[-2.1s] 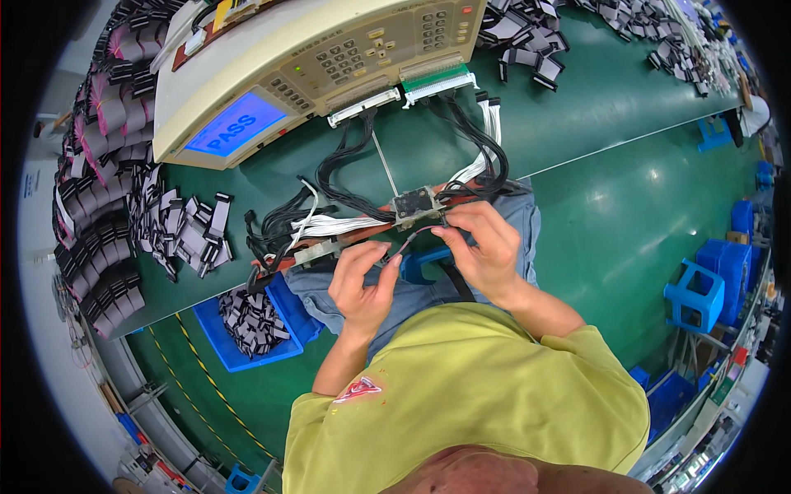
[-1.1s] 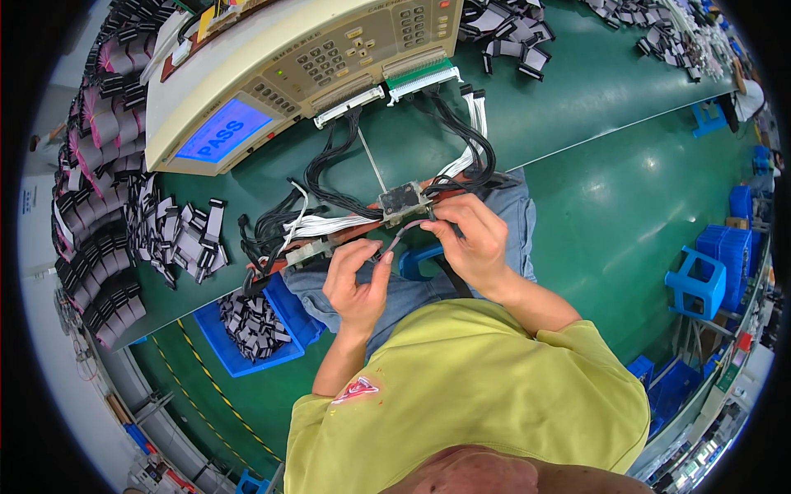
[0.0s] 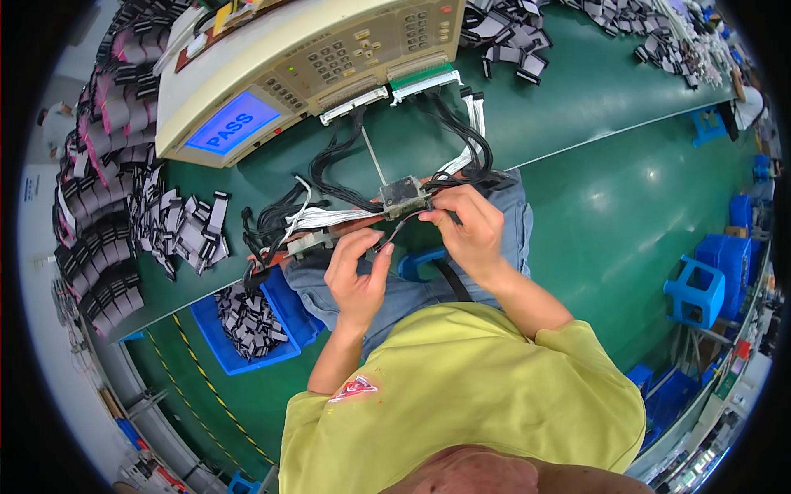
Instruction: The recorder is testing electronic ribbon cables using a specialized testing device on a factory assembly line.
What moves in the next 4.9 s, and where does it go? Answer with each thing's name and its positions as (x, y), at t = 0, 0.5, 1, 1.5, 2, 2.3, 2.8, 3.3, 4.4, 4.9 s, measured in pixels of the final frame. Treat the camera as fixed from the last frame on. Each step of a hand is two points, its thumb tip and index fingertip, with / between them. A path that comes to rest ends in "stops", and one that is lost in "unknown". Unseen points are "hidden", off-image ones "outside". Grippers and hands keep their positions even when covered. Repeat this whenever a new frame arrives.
grey ribbon cable with black connectors: (400, 224) (402, 251) (397, 219) (398, 220) (400, 217) (409, 216) (415, 219) (405, 203) hidden hidden
grey ribbon cable with black connectors: hidden hidden hidden hidden hidden hidden hidden hidden (169, 267) (402, 323)
left hand: (389, 247)/(376, 236) (405, 253)/(395, 242) (399, 232)/(390, 226) (398, 230)/(389, 224) (397, 221)/(390, 219) (342, 261)/(334, 264) (210, 242)/(195, 246) (182, 241)/(185, 242) (181, 272)/(177, 271) (389, 303)/(379, 316)
right hand: (425, 212)/(440, 205) (403, 263)/(405, 245) (400, 231)/(407, 224) (399, 232)/(409, 226) (396, 219)/(418, 224) (414, 224)/(426, 221) (426, 231)/(428, 216) (401, 225)/(416, 211) (483, 10)/outside (402, 309)/(390, 298)

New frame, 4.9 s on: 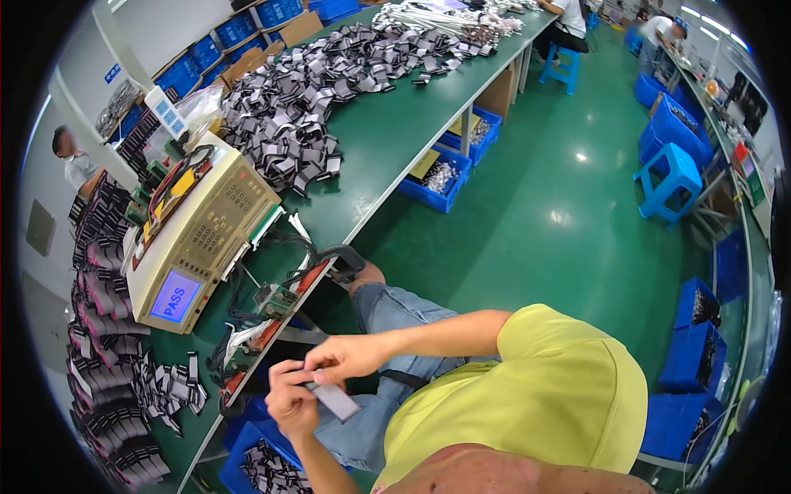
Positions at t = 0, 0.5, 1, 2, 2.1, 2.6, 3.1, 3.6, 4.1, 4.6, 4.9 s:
grey ribbon cable with black connectors: (331, 396) (348, 344) (347, 353) (385, 409) (382, 410) (398, 412) (395, 412) (382, 408) (372, 398) (374, 388) (367, 394)
left hand: (313, 384)/(308, 396) (356, 359)/(347, 347) (350, 361)/(346, 356) (343, 374)/(329, 375) (344, 375)/(329, 375) (350, 379)/(339, 373) (352, 379)/(340, 375) (348, 374)/(334, 371) (349, 377)/(337, 368) (352, 373)/(347, 370) (342, 371)/(332, 369)
right hand: (314, 379)/(312, 380) (351, 339)/(341, 325) (358, 349)/(348, 334) (387, 406)/(318, 361) (389, 408)/(318, 363) (400, 414)/(329, 363) (399, 412)/(328, 363) (391, 407)/(323, 358) (384, 403)/(321, 350) (383, 399)/(318, 348) (377, 401)/(313, 346)

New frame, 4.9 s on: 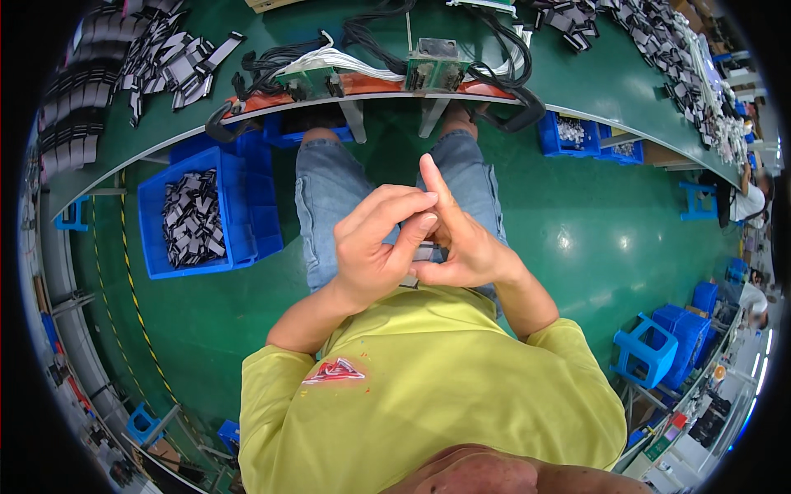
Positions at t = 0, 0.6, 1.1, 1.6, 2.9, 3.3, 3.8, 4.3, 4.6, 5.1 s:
grey ribbon cable with black connectors: (421, 258) (424, 255) (414, 255) (417, 251) (425, 214) (420, 177) (411, 98) stops
left hand: (430, 213)/(427, 203) (429, 209)/(420, 198) (420, 198)/(417, 188) (427, 200)/(423, 184) (418, 223)/(410, 204) (401, 185)/(379, 174) (375, 110)/(368, 82) (379, 110)/(372, 84) (385, 111)/(379, 84) (384, 111)/(379, 85)
right hand: (412, 267)/(425, 154) (410, 263)/(422, 155) (412, 263)/(421, 156) (413, 261)/(422, 154) (447, 220)/(440, 192) (447, 185)/(459, 166) (445, 101)/(463, 93) stops

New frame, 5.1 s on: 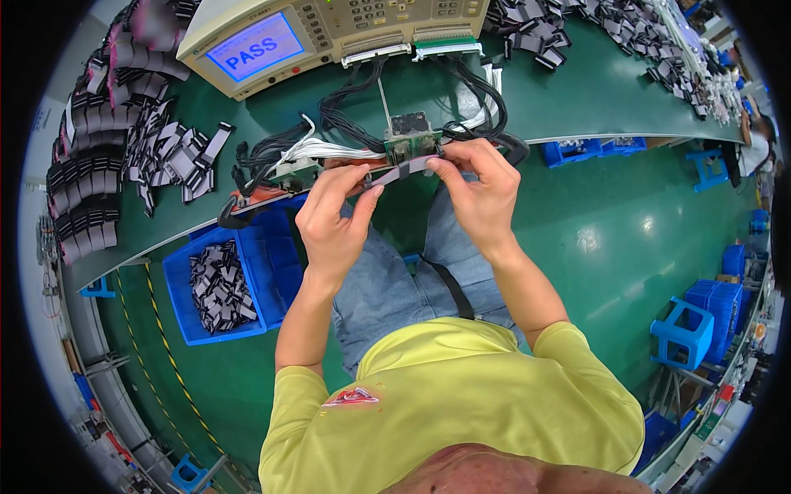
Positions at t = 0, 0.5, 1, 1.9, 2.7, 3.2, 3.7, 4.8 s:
grey ribbon cable with black connectors: (403, 169) (403, 166) (396, 196) (395, 167) stops
left hand: (376, 188)/(365, 166) (378, 187)/(368, 166) (392, 203)/(385, 186) (395, 175)/(384, 159) stops
right hand: (434, 160)/(446, 150) (434, 152)/(450, 145) (395, 207)/(409, 184) (396, 173)/(408, 171) stops

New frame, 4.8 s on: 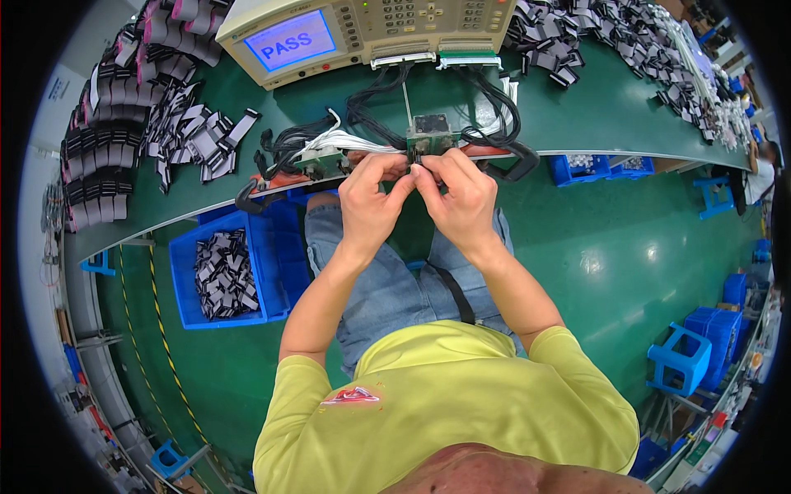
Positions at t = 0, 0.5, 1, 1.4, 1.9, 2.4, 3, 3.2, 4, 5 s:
grey ribbon cable with black connectors: (413, 163) (416, 169) (417, 176) (421, 192) (430, 168) (418, 164) (419, 165) (424, 167) stops
left hand: (413, 175)/(403, 160) (419, 179)/(407, 166) (420, 189)/(410, 177) (420, 202)/(411, 190) (424, 179)/(411, 157) (414, 182)/(408, 162) (417, 180)/(411, 162) (420, 177)/(410, 161) (224, 161)/(210, 155) (223, 150)/(216, 143)
right hand: (418, 168)/(424, 165) (421, 172)/(428, 167) (422, 181)/(427, 172) (420, 200)/(429, 188) (435, 175)/(441, 167) (420, 174)/(424, 167) (420, 171)/(426, 166) (424, 167)/(436, 164) (440, 180)/(447, 170) (434, 196)/(440, 177)

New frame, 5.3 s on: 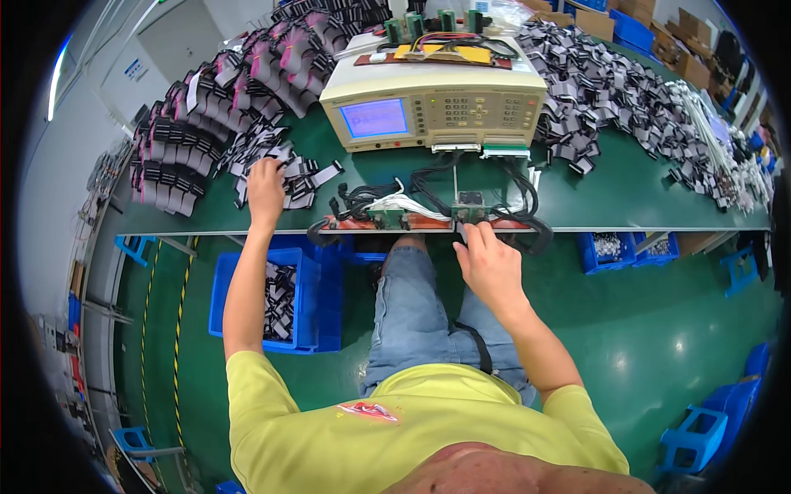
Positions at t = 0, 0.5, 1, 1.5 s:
grey ribbon cable with black connectors: hidden (373, 245) (375, 255) (418, 273)
left hand: (284, 173)/(280, 167) (359, 269)/(357, 262) (360, 278)/(359, 269) (390, 277)/(396, 264)
right hand: (458, 245)/(468, 231) (451, 260)/(465, 263) (567, 175)/(577, 178) (466, 276)/(469, 237)

